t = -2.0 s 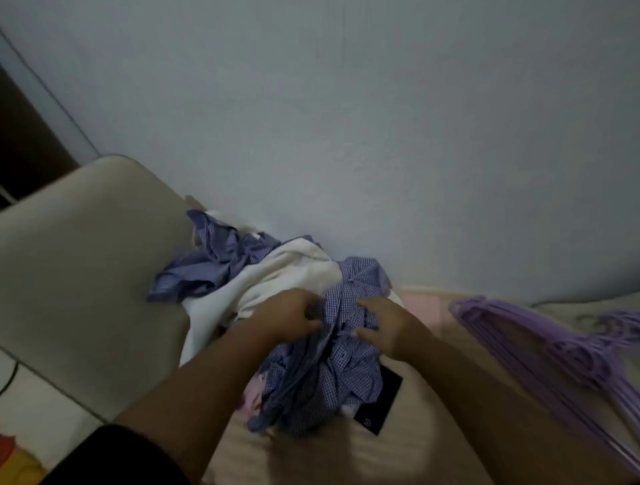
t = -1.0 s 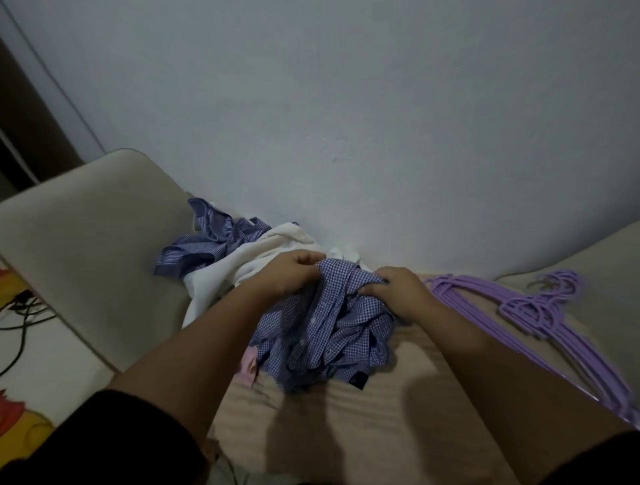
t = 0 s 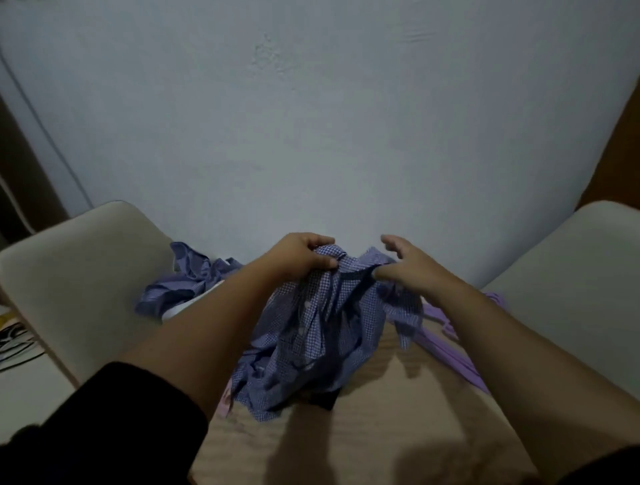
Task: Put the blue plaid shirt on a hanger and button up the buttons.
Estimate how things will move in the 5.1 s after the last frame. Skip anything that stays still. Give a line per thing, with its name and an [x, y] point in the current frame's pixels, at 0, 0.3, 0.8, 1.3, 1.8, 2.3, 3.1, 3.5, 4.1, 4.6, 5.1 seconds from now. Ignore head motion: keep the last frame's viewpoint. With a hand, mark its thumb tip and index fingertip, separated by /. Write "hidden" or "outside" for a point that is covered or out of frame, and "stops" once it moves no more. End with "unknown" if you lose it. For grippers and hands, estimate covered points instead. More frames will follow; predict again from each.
blue plaid shirt: [322, 325] [342, 361] [348, 361] [358, 351] [363, 350] [380, 359] [391, 377] [396, 375] [397, 373] [399, 369] [414, 375]
left hand: [337, 264]/[335, 242] [346, 275]/[362, 264] [363, 315]/[360, 311] [358, 317]/[352, 315] [371, 294]/[357, 294] [408, 261]/[406, 255] [383, 283]/[384, 282] [383, 239]/[388, 242] [409, 278]/[406, 281] [416, 257]/[420, 241] [442, 237]/[441, 240]
right hand: [370, 272]/[376, 240] [375, 297]/[368, 283] [388, 292]/[387, 306] [420, 281]/[421, 284] [420, 255]/[415, 259] [412, 261]/[413, 261] [435, 275]/[424, 264] [424, 291]/[413, 261] [439, 237]/[440, 238] [445, 240]/[436, 209] [446, 254]/[447, 238]

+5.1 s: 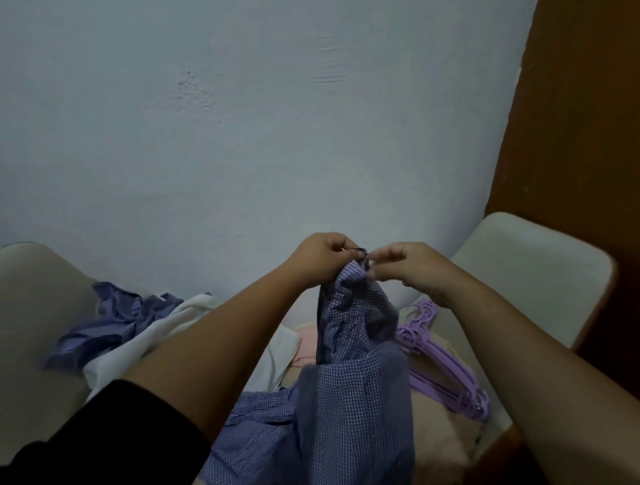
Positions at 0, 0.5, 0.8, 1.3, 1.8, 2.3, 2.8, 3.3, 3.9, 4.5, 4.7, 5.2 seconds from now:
blue plaid shirt: [345, 390] [347, 398] [346, 398] [345, 361] [321, 357] [303, 379] [303, 366] [303, 367] [296, 363] [294, 320] [296, 297] [315, 312]
left hand: [361, 255]/[360, 258] [363, 251]/[358, 257] [364, 257]/[347, 254] [334, 252]/[327, 260] [294, 272]/[275, 262] [294, 213]/[292, 228] [299, 211]/[302, 222] [305, 229]/[307, 223] [304, 238]/[305, 218] [273, 196]/[291, 163] [253, 171]/[269, 145] [230, 222]/[250, 219]
right hand: [364, 270]/[365, 256] [365, 267]/[367, 272] [352, 276]/[355, 247] [390, 214]/[404, 219] [394, 214]/[404, 217] [329, 234]/[349, 232] [329, 247]/[325, 247] [300, 244]/[316, 239] [316, 238]/[314, 233] [376, 190]/[338, 191] [391, 159]/[361, 149] [426, 169]/[377, 177]

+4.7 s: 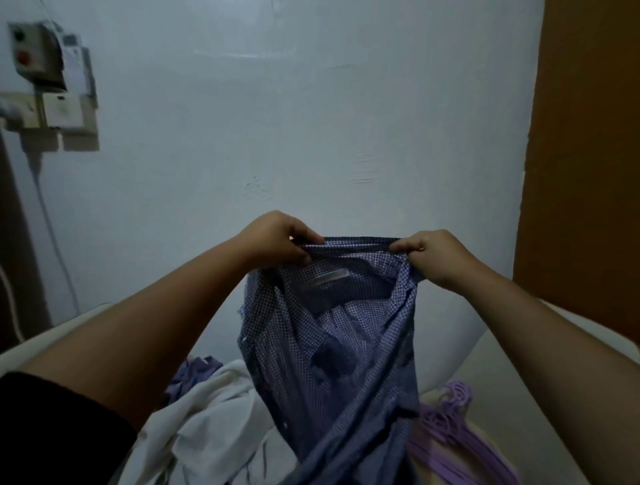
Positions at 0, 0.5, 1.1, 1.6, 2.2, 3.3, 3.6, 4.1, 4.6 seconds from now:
blue plaid shirt: [338, 365] [353, 380] [357, 411] [340, 337] [342, 363] outside outside outside outside
left hand: [310, 261]/[322, 241] [286, 297]/[301, 296] [269, 323]/[288, 323] [245, 224]/[264, 196] [227, 231]/[248, 164] [279, 439]/[277, 413] [288, 442]/[281, 414] [367, 447]/[357, 418] [398, 475]/[373, 433]
right hand: [415, 254]/[391, 244] [444, 262]/[404, 268] [424, 304]/[402, 309] [421, 224]/[406, 194] [447, 227]/[428, 189] [352, 430]/[358, 407] [356, 449]/[361, 417] [402, 444]/[405, 429] [459, 450]/[463, 451]

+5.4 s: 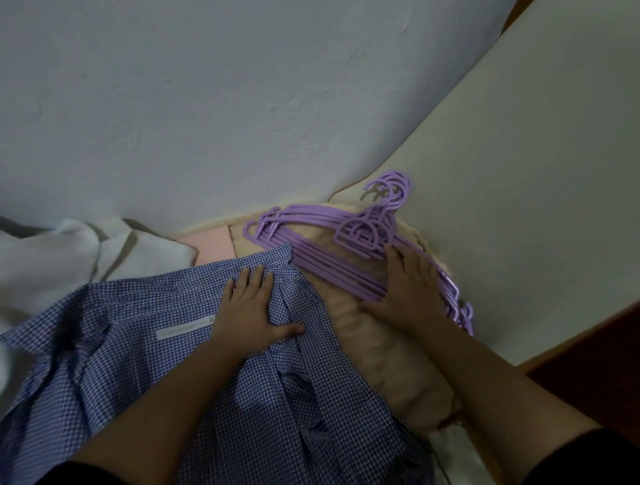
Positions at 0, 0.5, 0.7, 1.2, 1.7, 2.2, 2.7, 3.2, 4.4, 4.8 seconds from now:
blue plaid shirt: [220, 385] [231, 419] [230, 433] [227, 426] [217, 443] [198, 465] [205, 473] [209, 460] [232, 410] [231, 409]
purple plastic hanger: [358, 248] [323, 250] [291, 272] [257, 301] [236, 309] [221, 318] [221, 329] [226, 318] [197, 342] [195, 338]
left hand: [304, 326]/[270, 266] [256, 348]/[228, 276] [194, 373]/[162, 296] [100, 357]/[74, 320] [93, 369]/[86, 325] [70, 373]/[13, 331] [29, 356]/outside [40, 346]/[1, 302] [206, 388]/[181, 287] [203, 381]/[167, 281]
right hand: [356, 302]/[388, 244] [334, 306]/[362, 243] [309, 332]/[321, 269] [286, 352]/[288, 273] [268, 352]/[263, 273] [251, 357]/[246, 282] [264, 347]/[239, 284] [248, 363]/[257, 282] [276, 288]/[283, 272] [280, 284]/[283, 262]

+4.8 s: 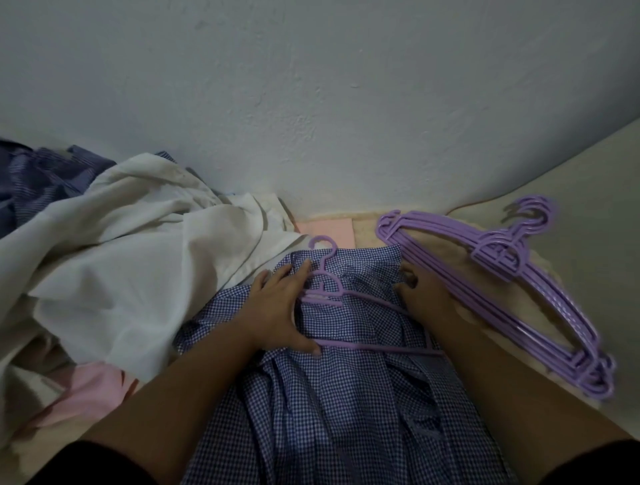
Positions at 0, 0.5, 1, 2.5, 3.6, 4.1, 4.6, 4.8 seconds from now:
blue plaid shirt: [338, 380] [337, 383] [332, 381] [332, 408] [336, 376] [333, 391] stops
purple plastic hanger: [322, 308] [312, 289] [312, 285] [335, 280] stops
left hand: [324, 347]/[307, 254] [317, 330]/[294, 248] [313, 321]/[291, 240] [288, 340]/[261, 287] [300, 272]/[270, 253] [318, 318]/[313, 311] [324, 312]/[325, 294] [319, 309]/[319, 289]
right hand: [396, 281]/[400, 263] [437, 261]/[432, 266] [412, 267]/[405, 272] [371, 372]/[384, 326] [359, 291]/[360, 266] [353, 319]/[357, 310] [348, 298]/[353, 284] [344, 301]/[346, 286]

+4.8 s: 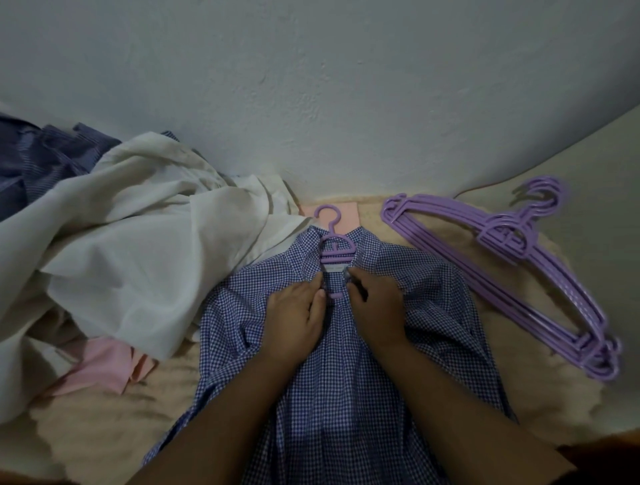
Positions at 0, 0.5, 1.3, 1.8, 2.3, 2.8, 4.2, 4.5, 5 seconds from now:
left hand: [322, 289]/[322, 270] [326, 292]/[298, 252] [320, 291]/[318, 264] [331, 289]/[328, 271] [330, 288]/[328, 270] [332, 287]/[328, 274] [339, 294]/[330, 273] [333, 289]/[329, 279] [337, 295]/[329, 276]
right hand: [348, 282]/[349, 267] [345, 273]/[344, 266] [350, 281]/[347, 275] [342, 283]/[339, 277] [341, 287]/[338, 282] [331, 298]/[333, 290] [344, 284]/[341, 278] [341, 292]/[342, 275] [345, 288]/[346, 277]

